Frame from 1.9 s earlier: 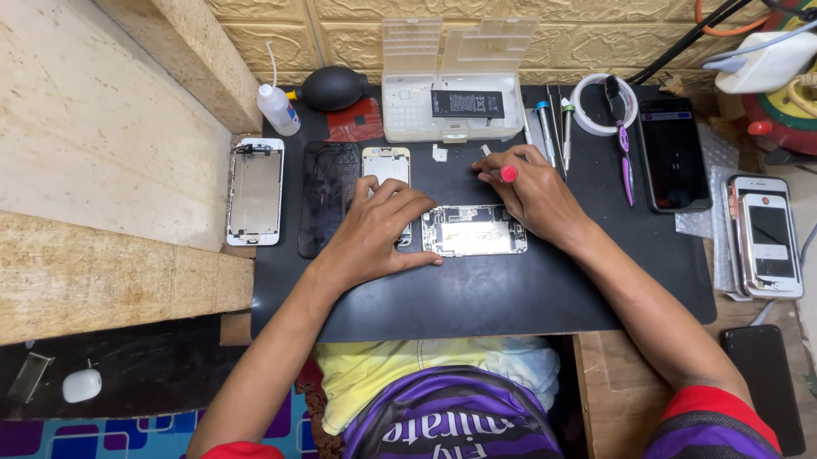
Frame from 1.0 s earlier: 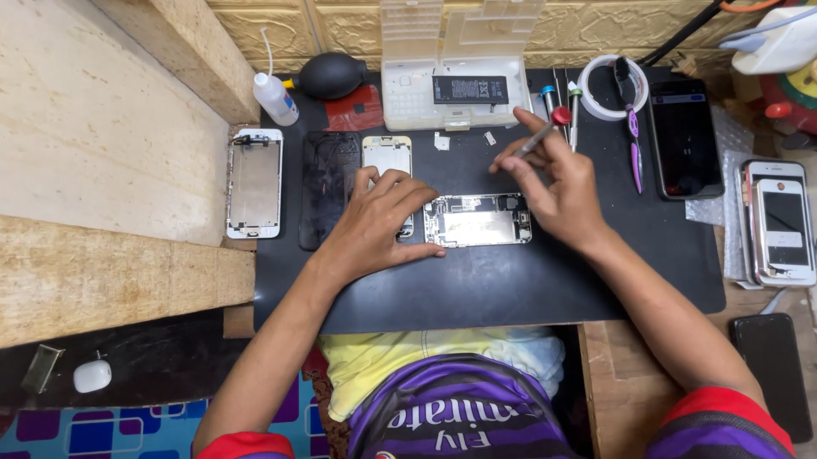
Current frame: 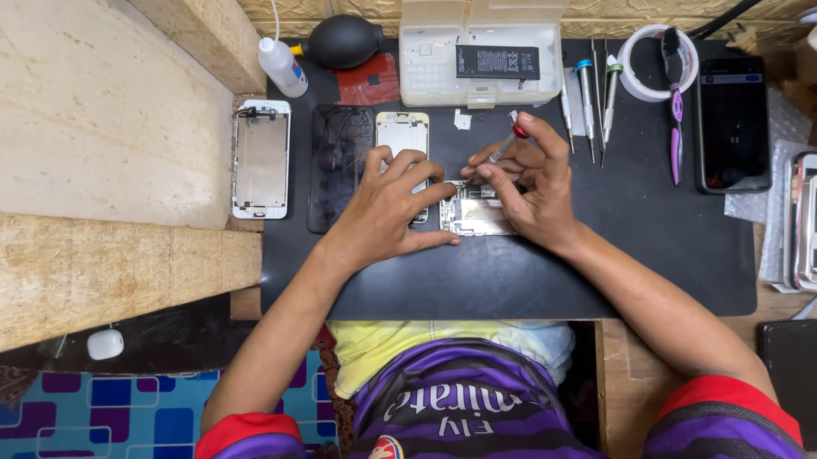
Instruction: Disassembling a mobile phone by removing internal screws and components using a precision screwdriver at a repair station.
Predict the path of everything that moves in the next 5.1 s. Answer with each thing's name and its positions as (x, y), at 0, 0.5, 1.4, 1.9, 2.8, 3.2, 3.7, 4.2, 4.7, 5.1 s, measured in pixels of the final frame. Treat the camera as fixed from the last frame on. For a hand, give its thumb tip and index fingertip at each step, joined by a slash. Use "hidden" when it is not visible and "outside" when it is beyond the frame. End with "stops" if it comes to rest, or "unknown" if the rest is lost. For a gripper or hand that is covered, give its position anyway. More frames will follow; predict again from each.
red-capped precision screwdriver: (500, 150) (558, 118) (558, 136) (482, 174) (470, 180) (465, 180) (465, 175) (467, 182) (484, 161) (480, 166)
right hand: (487, 166)/(523, 113) (531, 133)/(598, 74) (535, 156)/(582, 104) (464, 190)/(495, 140) (452, 193)/(473, 156) (453, 196)/(465, 157) (452, 196)/(467, 152) (451, 204)/(480, 154) (462, 189)/(504, 125) (463, 190)/(501, 130)

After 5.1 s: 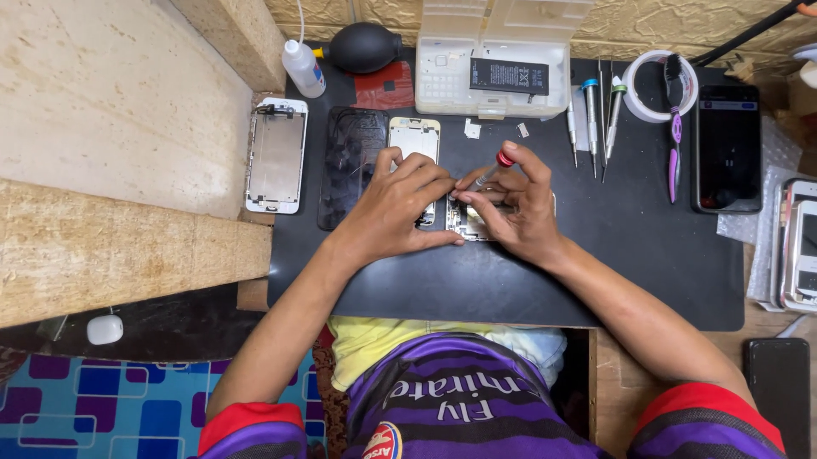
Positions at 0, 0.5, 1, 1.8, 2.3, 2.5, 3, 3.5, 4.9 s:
red-capped precision screwdriver: (489, 172) (478, 184) (480, 186) (533, 137) (539, 141) (563, 126) (529, 167) (639, 104) (599, 132)
right hand: (471, 195)/(512, 140) (463, 202)/(490, 155) (466, 203)/(492, 158) (509, 147)/(511, 136) (511, 152)/(510, 140) (528, 142)/(532, 122) (501, 185)/(538, 132) (610, 134)/(616, 121) (606, 136)/(612, 104)

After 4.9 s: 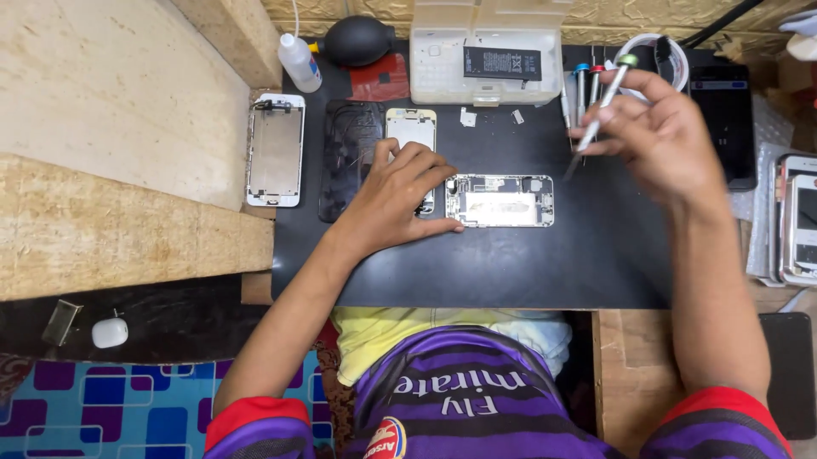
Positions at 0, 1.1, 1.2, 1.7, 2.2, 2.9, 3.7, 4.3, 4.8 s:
green-capped precision screwdriver: (600, 112) (476, 173) (470, 178) (475, 172) (476, 175) (492, 159) (476, 177) stops
right hand: (598, 116)/(604, 84) (466, 187)/(479, 156) (460, 191)/(472, 160) (466, 189)/(483, 150) (462, 195)/(487, 150) (477, 181)/(517, 125) (463, 195)/(489, 154) stops

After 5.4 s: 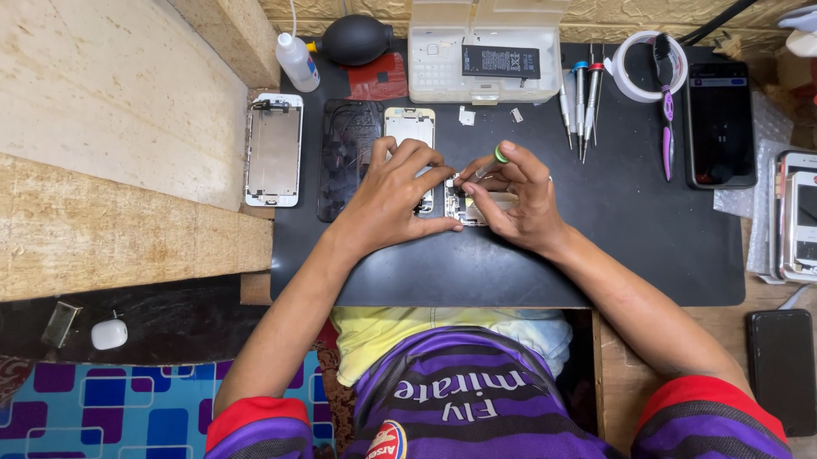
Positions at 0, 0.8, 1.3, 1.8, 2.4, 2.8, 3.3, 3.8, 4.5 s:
green-capped precision screwdriver: (486, 167) (537, 113) (526, 122) (571, 99) (626, 100) stops
left hand: (464, 229)/(450, 176) (461, 229)/(450, 177) (462, 229)/(450, 176) (462, 230)/(450, 176) (464, 228)/(455, 177) (465, 228)/(457, 172) (464, 226)/(463, 186) stops
right hand: (472, 186)/(505, 137) (516, 130)/(517, 113) (505, 134)/(505, 121) (541, 115)/(545, 101) (612, 127)/(619, 100) (602, 130)/(605, 110) (509, 190)/(515, 177) (505, 188)/(511, 181) (590, 130)/(595, 124)

